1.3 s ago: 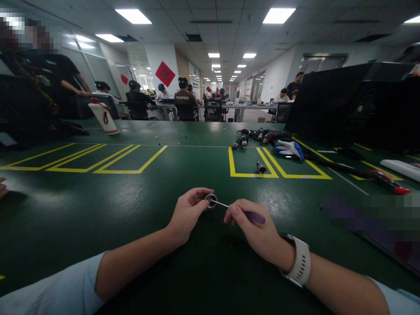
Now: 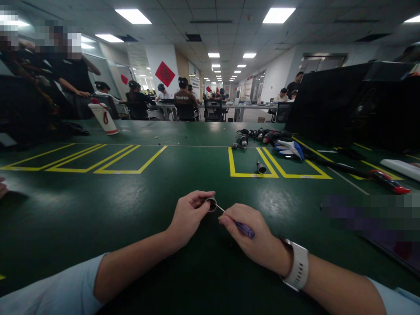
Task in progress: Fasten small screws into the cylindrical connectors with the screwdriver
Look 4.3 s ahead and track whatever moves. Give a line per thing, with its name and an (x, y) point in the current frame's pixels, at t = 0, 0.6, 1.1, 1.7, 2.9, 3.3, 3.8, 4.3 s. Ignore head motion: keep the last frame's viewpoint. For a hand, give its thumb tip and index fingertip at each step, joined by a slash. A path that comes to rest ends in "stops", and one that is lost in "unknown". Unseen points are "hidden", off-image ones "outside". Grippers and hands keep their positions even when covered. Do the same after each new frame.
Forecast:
purple-handled screwdriver: (238, 225) (239, 224) (237, 224) (240, 212) (241, 213) (242, 213) (241, 219) (241, 217)
right hand: (223, 221)/(221, 229) (223, 219)/(221, 229) (222, 220)/(221, 229) (225, 209)/(222, 222) (227, 210)/(222, 223) (226, 209)/(223, 223) (225, 214)/(223, 228) (224, 212)/(223, 227)

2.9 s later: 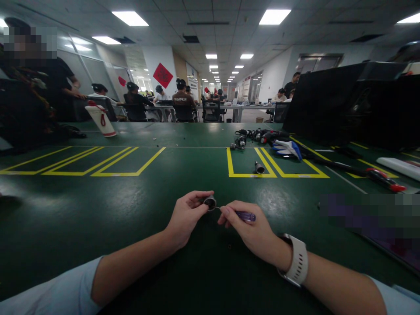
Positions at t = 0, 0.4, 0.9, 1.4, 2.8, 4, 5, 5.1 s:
purple-handled screwdriver: (238, 214) (239, 213) (238, 220) (238, 218) (238, 223) (231, 232) stops
right hand: (223, 211)/(220, 224) (223, 210)/(221, 224) (222, 215)/(220, 229) (221, 213)/(220, 228) (223, 222)/(223, 229) (216, 229)/(219, 235) stops

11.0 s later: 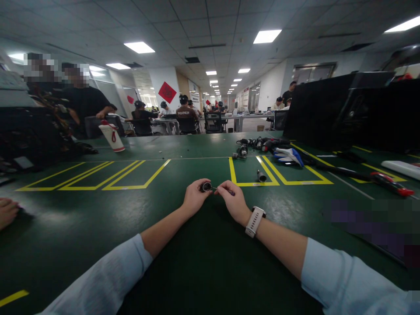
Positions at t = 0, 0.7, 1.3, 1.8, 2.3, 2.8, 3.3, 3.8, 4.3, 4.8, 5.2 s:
cylindrical metal connector: (206, 186) (207, 188) (208, 189) (209, 189) (209, 188) (211, 189) (212, 190) (211, 189) (210, 192) stops
left hand: (212, 192)/(210, 182) (213, 194)/(212, 183) (213, 195)/(213, 184) (215, 196)/(215, 185) (214, 195)/(215, 184) (216, 196)/(216, 185) (216, 197)/(217, 187) (215, 194)/(216, 185) (217, 199)/(214, 193) stops
right hand: (219, 188)/(218, 193) (222, 187)/(222, 191) (222, 186)/(223, 191) (226, 184)/(226, 187) (221, 186)/(221, 193) (225, 182)/(225, 187) (223, 185)/(223, 192) (223, 185)/(223, 192) (224, 186)/(225, 191) (225, 186)/(225, 190) (223, 188)/(224, 194)

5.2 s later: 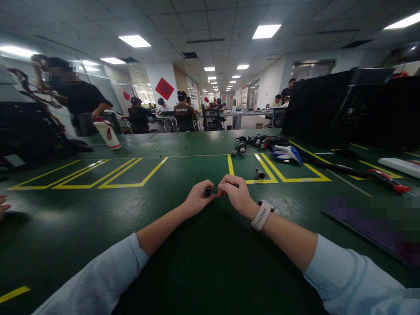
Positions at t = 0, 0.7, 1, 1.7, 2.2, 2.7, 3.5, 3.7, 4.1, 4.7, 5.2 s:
purple-handled screwdriver: (227, 186) (224, 186) (224, 187) (225, 186) (236, 189) (263, 163) (247, 188) (243, 210) (244, 223) (253, 212) (263, 209)
cylindrical metal connector: (207, 192) (206, 192) (207, 192) (208, 193) hidden hidden (222, 176) stops
cylindrical metal connector: (260, 173) (260, 173) (260, 173) (260, 173) (260, 173) (253, 180) (243, 190) (237, 214) (230, 212) (221, 208) (222, 211)
left hand: (215, 196)/(213, 193) (215, 196)/(212, 193) (216, 196)/(213, 194) (219, 196)/(214, 194) (218, 202)/(219, 204) (226, 185)/(226, 186) (236, 205)/(237, 187) (238, 237)/(243, 213) (232, 244)/(241, 230) (230, 239)/(242, 236) (221, 229)/(234, 225)
right hand: (221, 186)/(222, 192) (225, 183)/(226, 188) (222, 185)/(223, 189) (224, 183)/(225, 186) (236, 182)/(237, 186) (255, 166)/(257, 164) (241, 196)/(242, 189) (234, 220)/(235, 210) (231, 239)/(234, 222) (246, 212)/(243, 211) (261, 195)/(260, 207)

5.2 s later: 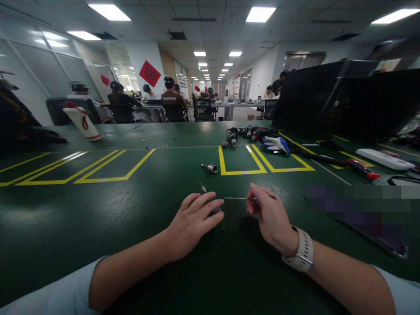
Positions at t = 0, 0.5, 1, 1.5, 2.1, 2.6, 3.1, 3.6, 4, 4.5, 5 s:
purple-handled screwdriver: (253, 199) (251, 209) (258, 205) (258, 205) (252, 211) (252, 211) (245, 218) (241, 225) (238, 233) (240, 237) (239, 239)
left hand: (210, 220)/(223, 216) (210, 208)/(214, 195) (211, 220)/(224, 209) (214, 226)/(233, 210) (214, 207)/(218, 195) (211, 203)/(214, 192) (212, 210)/(213, 197) (212, 208)/(213, 198) (215, 207)/(213, 198) stops
right hand: (251, 185)/(249, 197) (239, 194)/(244, 212) (246, 189)/(251, 209) (247, 190)/(251, 209) (237, 198)/(244, 218) (240, 198)/(243, 218) (231, 213)/(232, 228) (225, 223)/(226, 231) (223, 229)/(225, 236) (224, 233)/(228, 241) (223, 232)/(228, 241)

